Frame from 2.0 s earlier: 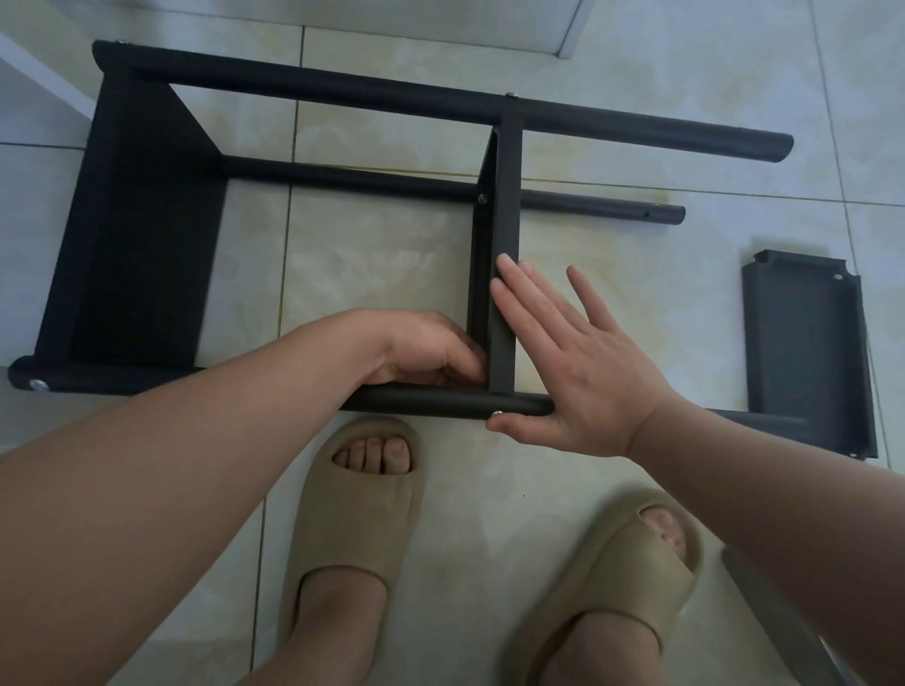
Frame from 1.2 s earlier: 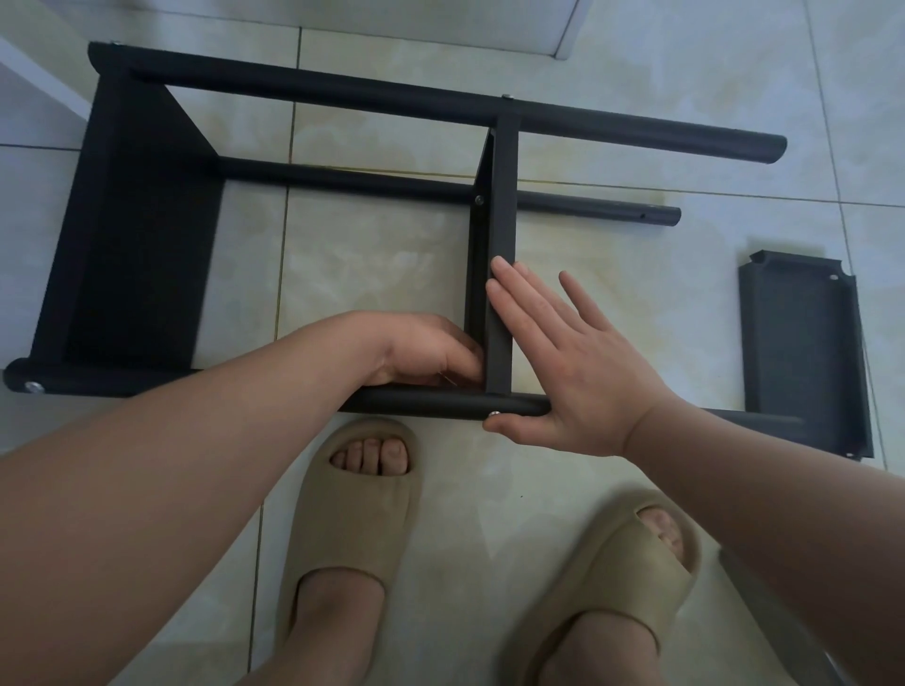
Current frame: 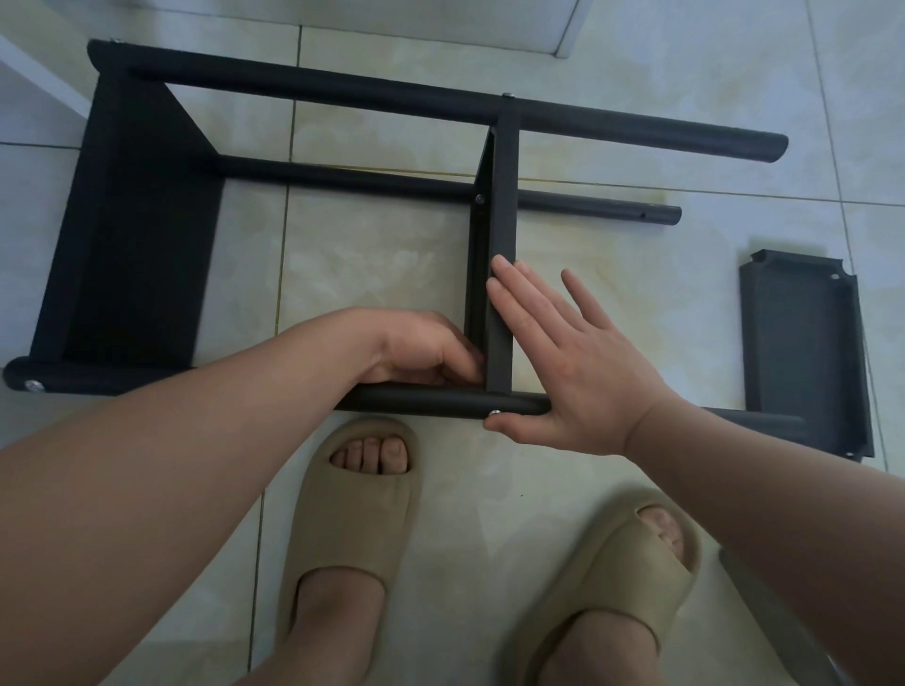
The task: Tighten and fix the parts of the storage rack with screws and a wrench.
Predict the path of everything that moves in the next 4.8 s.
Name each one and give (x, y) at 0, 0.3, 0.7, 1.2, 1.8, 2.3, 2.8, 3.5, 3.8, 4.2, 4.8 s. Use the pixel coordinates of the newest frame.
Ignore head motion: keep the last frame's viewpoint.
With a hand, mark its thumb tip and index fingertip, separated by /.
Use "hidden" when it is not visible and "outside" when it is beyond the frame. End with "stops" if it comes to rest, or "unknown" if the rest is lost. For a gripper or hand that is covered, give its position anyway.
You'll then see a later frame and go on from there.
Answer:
left hand: (473, 389)/(489, 399) (479, 387)/(492, 393) (479, 386)/(491, 396) (481, 386)/(492, 393) (482, 387)/(490, 392) (469, 389)/(494, 386) (473, 385)/(492, 382) (482, 386)/(494, 394) (476, 386)/(487, 381) (484, 384)/(491, 389) (474, 385)/(491, 379)

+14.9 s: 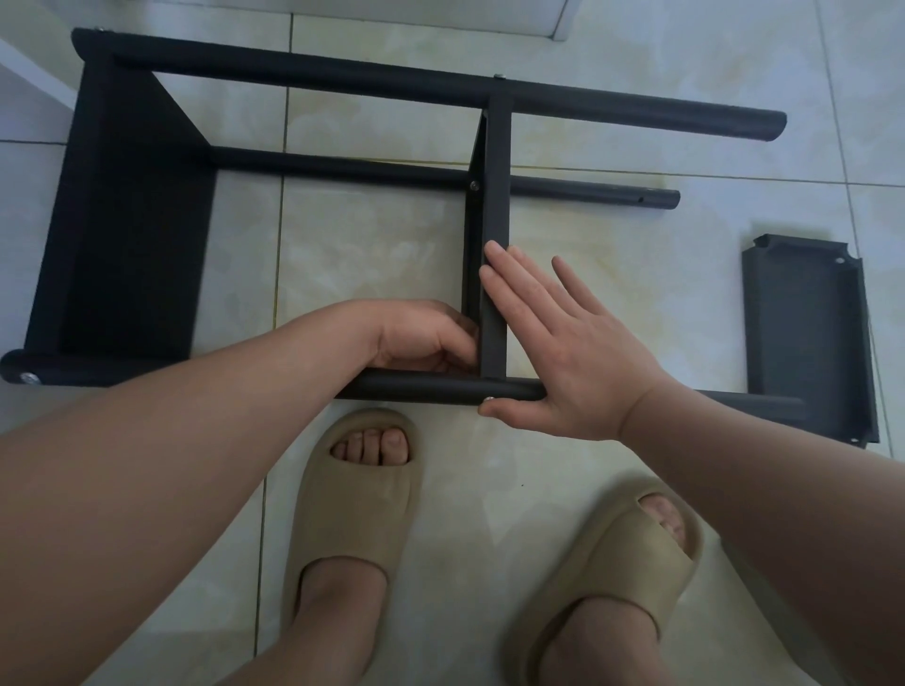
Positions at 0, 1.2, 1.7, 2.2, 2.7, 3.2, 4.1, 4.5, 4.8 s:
black storage rack frame: (488, 226) (439, 281) (467, 196) (562, 2) (542, 67) (505, 91) (423, 57) (340, 50) (340, 50)
left hand: (481, 373)/(496, 375) (552, 120)/(587, 87) outside unknown
right hand: (478, 398)/(492, 269) (608, 409)/(637, 414) (739, 321)/(752, 317) unknown

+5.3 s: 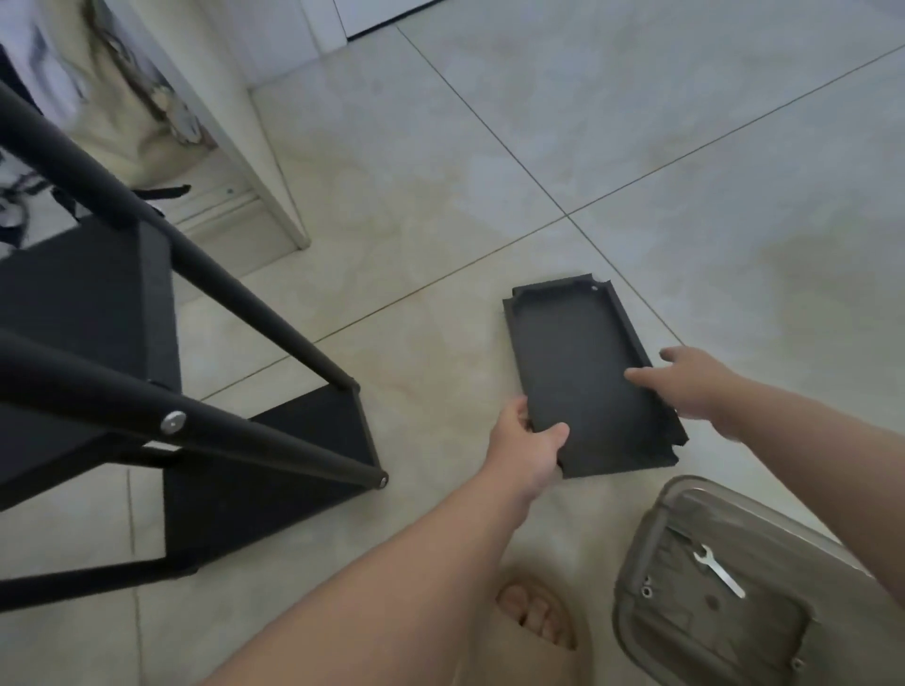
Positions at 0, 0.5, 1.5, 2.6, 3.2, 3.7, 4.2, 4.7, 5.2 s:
black shelf tray: (591, 378) (686, 459) hidden hidden hidden hidden hidden hidden hidden
left hand: (560, 432)/(546, 406) (526, 556)/(524, 565) unknown
right hand: (629, 371)/(655, 366) (835, 436)/(860, 453) unknown

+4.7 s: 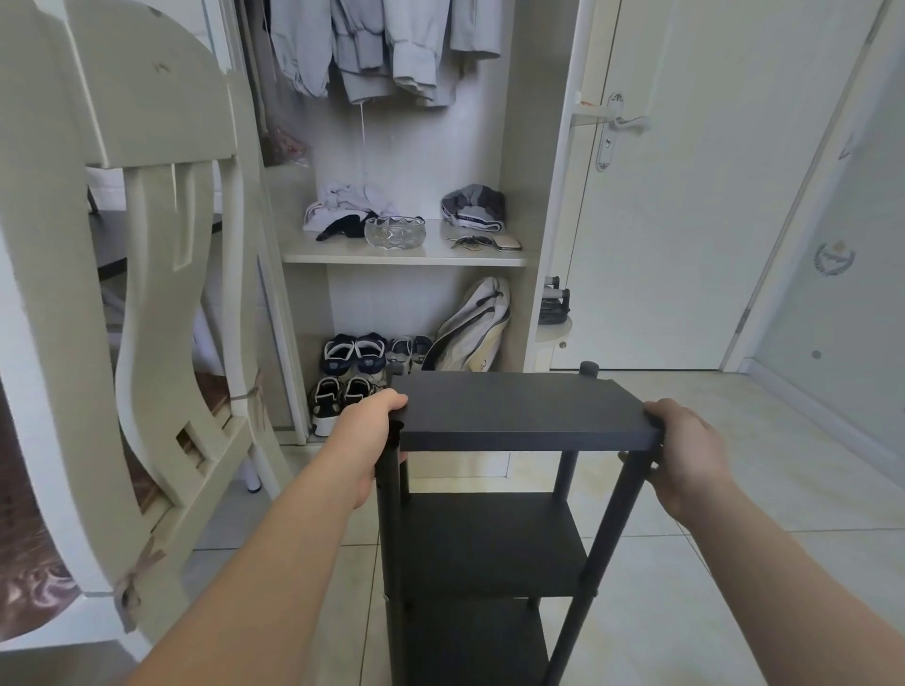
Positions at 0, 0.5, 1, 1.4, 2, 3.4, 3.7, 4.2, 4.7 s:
black shelf tray: (519, 409) (514, 408) (509, 405) (511, 407) (513, 395) (509, 424) (508, 428) (509, 432) (513, 441)
left hand: (403, 395)/(407, 402) (399, 393)/(404, 408) (397, 393)/(405, 404) (402, 395)/(406, 406) (405, 382)/(406, 395) (406, 419)/(408, 425) (405, 422)/(406, 429) (410, 430)/(409, 438) (411, 441)/(412, 452)
right hand: (643, 408)/(639, 415) (633, 401)/(633, 413) (630, 396)/(628, 408) (631, 399)/(631, 410) (626, 400)/(622, 417) (619, 426)/(620, 437) (623, 437)/(620, 445) (627, 443)/(629, 449) (631, 451)/(626, 453)

